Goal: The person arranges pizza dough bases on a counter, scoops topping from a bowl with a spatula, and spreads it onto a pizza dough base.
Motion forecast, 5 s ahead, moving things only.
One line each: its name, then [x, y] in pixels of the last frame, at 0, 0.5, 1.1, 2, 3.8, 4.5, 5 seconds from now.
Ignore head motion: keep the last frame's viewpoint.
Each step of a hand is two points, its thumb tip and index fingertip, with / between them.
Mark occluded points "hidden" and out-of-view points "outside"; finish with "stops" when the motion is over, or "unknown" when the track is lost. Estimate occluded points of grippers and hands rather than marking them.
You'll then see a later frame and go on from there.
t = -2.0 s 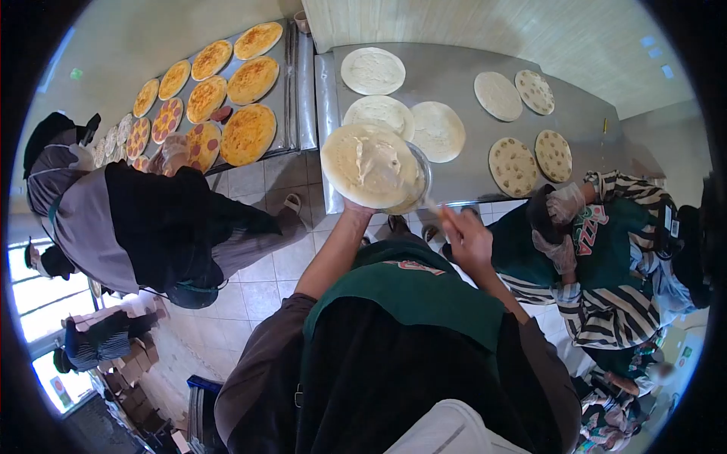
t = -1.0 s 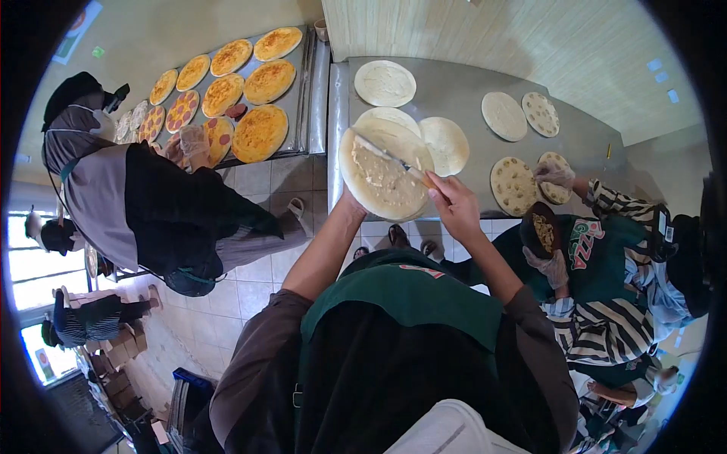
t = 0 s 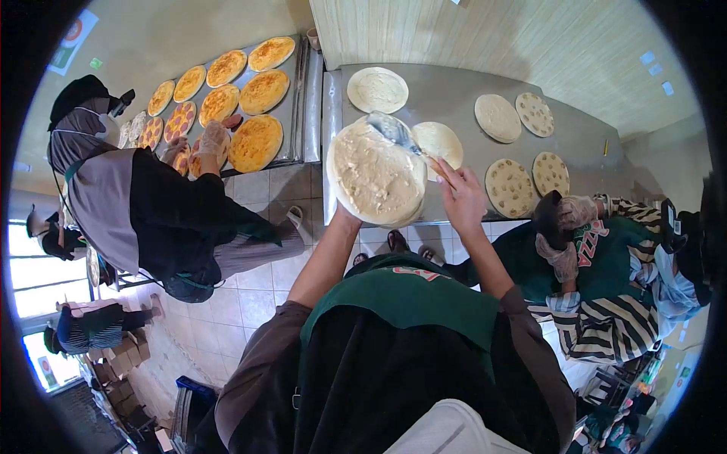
pizza base with white topping: [376, 173] [350, 183] [333, 187] [365, 162] hidden hidden [352, 159]
spatula with wooden handle: [411, 145] [431, 159] [414, 214] [440, 184] [430, 166] [423, 160] [414, 201]
left hand: [345, 160]/[371, 148] [314, 175]/[341, 158] [307, 182]/[329, 161] [335, 157]/[363, 138] unknown
right hand: [441, 181]/[440, 162] [457, 194]/[457, 181] [438, 218]/[437, 224] [472, 226]/[471, 206] [456, 203]/[450, 192] [462, 190]/[459, 173] [450, 220]/[448, 203]

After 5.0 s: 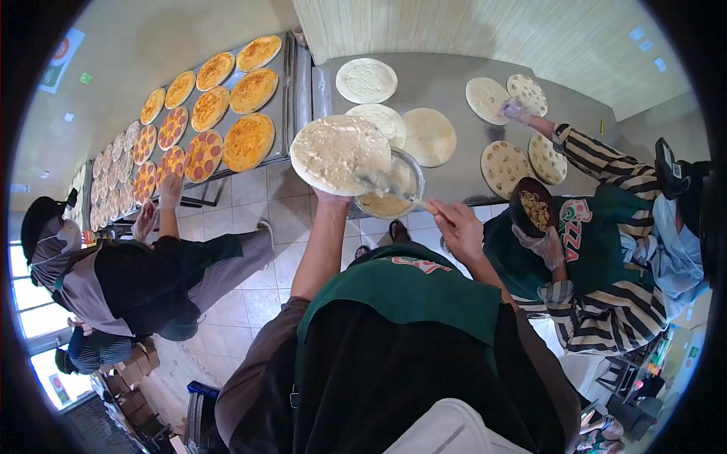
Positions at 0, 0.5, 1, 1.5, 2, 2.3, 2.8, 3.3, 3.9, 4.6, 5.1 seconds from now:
pizza base with white topping: [340, 155] [352, 154] [363, 164] [359, 163] [359, 160] [356, 155] [356, 151] [357, 151] [357, 156] [347, 151] [350, 147]
spatula with wooden handle: [402, 194] [392, 195] [381, 184] [409, 194] [409, 168] [393, 193] [402, 190] [403, 187] [403, 187] [415, 192] [427, 170]
left hand: [307, 153]/[333, 132] [322, 150]/[347, 132] [334, 159]/[360, 141] [327, 148]/[358, 135] [323, 146]/[354, 131] [321, 143]/[353, 126] [314, 142]/[346, 122] [319, 142]/[351, 123] [317, 149]/[351, 128] [308, 149]/[339, 124] [306, 149]/[336, 124]
right hand: [439, 211]/[436, 194] [432, 218]/[427, 199] [420, 210]/[417, 193] [451, 212]/[444, 192] [448, 204]/[445, 185] [434, 221]/[428, 204] [454, 214]/[450, 194] [451, 211]/[448, 191] [455, 215]/[450, 193] [462, 223]/[460, 202] [473, 205]/[469, 184]

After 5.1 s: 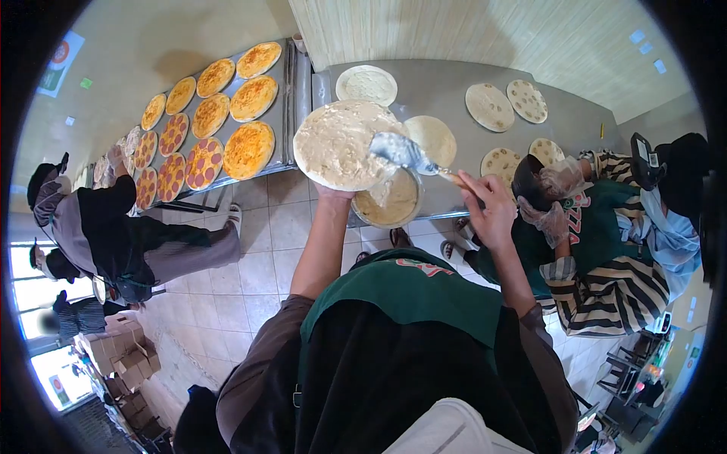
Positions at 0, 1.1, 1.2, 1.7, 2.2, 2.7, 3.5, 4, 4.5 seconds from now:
pizza base with white topping: [349, 145] hidden hidden hidden hidden hidden [352, 176] [308, 197] [307, 206]
spatula with wooden handle: [423, 163] [423, 153] [428, 147] [430, 164] [429, 183] [417, 190] [409, 177] [409, 211] [402, 215]
right hand: [468, 196]/[464, 175] [458, 172]/[456, 163] [458, 175]/[453, 169] [460, 194]/[457, 182] [458, 217]/[454, 206] [452, 223]/[448, 213] [431, 212]/[432, 195] [444, 225]/[444, 226] [434, 215]/[429, 228]

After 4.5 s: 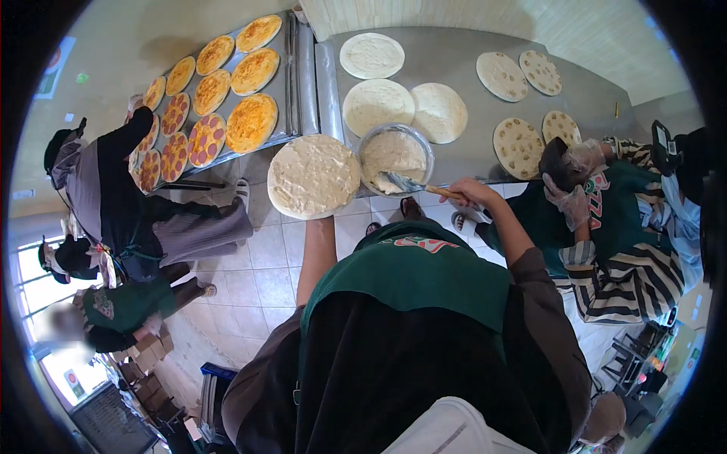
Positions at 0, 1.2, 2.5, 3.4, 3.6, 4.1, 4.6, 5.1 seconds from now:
pizza base with white topping: [314, 177] [383, 146] [375, 138] [360, 131] [363, 135] [364, 136] [347, 132] [338, 130]
spatula with wooden handle: [415, 186] [394, 154] [414, 179] [424, 154] [438, 127] [386, 144] [417, 139] [433, 143]
left hand: [290, 170]/[312, 148] [357, 121]/[383, 110] [357, 110]/[385, 103] [338, 115]/[363, 102] [338, 119]/[365, 105] [340, 115]/[366, 105] [314, 112]/[344, 97] [303, 117]/[333, 99]
right hand: [449, 186]/[443, 199] [446, 178]/[441, 161] [466, 193]/[461, 173] [466, 186]/[465, 168] [468, 171]/[470, 153] [435, 169]/[429, 150] [454, 171]/[451, 154] [466, 177]/[465, 159]

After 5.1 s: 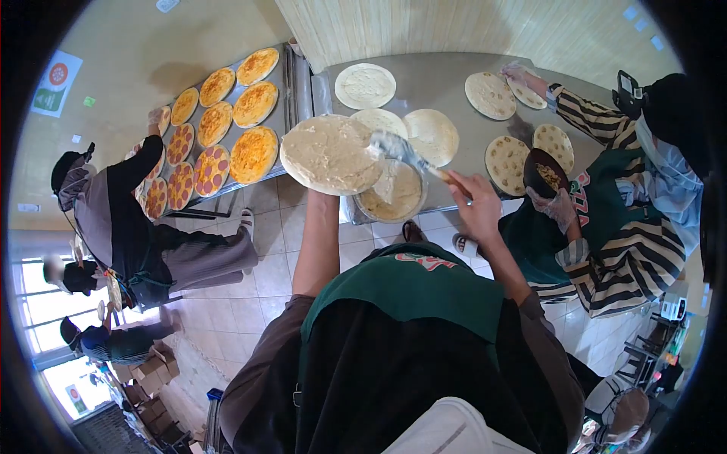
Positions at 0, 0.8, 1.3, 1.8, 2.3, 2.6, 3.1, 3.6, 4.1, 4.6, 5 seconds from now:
pizza base with white topping: [333, 154] [331, 156] [328, 160] [326, 162] [343, 155] [334, 147] [354, 156] [372, 176] [369, 170] [367, 139] [344, 118]
spatula with wooden handle: [418, 160] [427, 177] [425, 194] [455, 201] [417, 148] [418, 169] [429, 134] [368, 115] [347, 155] [433, 161] [411, 172]
left hand: [301, 143]/[327, 127] [300, 146]/[325, 128] [298, 153]/[323, 135] [297, 157]/[321, 139] [306, 154]/[332, 135] [298, 148]/[328, 123] [325, 149]/[349, 134] [347, 147]/[376, 139] [348, 143]/[375, 135] [342, 132]/[367, 113] [305, 125]/[334, 91]
right hand: [451, 188]/[449, 171] [457, 212]/[458, 195] [456, 225]/[457, 209] [489, 216]/[488, 203] [442, 177]/[435, 173] [444, 203]/[440, 194] [463, 154]/[468, 170] [413, 110]/[421, 114] [410, 155]/[409, 152] [461, 205]/[462, 190] [449, 204]/[453, 188]

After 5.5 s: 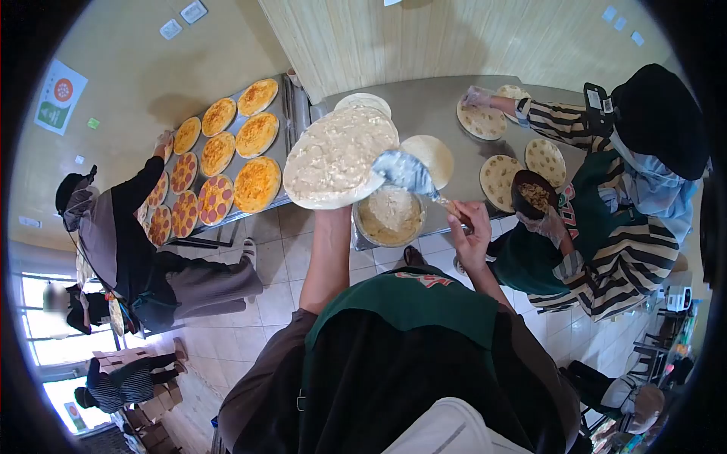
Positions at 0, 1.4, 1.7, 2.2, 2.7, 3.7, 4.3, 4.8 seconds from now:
pizza base with white topping: [341, 157] [437, 90] stops
spatula with wooden handle: [425, 186] [482, 175] [477, 164] [476, 154] [478, 120] [415, 124] [429, 111] [422, 135]
plain pizza base: [429, 158] [429, 158] [429, 158] [435, 165] [428, 117] [331, 159] [335, 155] [338, 162]
left hand: [292, 161]/[320, 129] [386, 120]/[407, 121] [418, 115]/[418, 125] [422, 160]/[405, 144] [407, 117]/[410, 116] [309, 173]/[306, 169] [314, 169]/[310, 166] [318, 175]/[313, 173]
right hand: [453, 217]/[456, 203] [497, 203]/[488, 201] [494, 191]/[486, 188] [489, 186]/[481, 184] [484, 153]/[476, 154] [432, 139]/[433, 133] [438, 129]/[440, 124] [443, 148]/[444, 142]

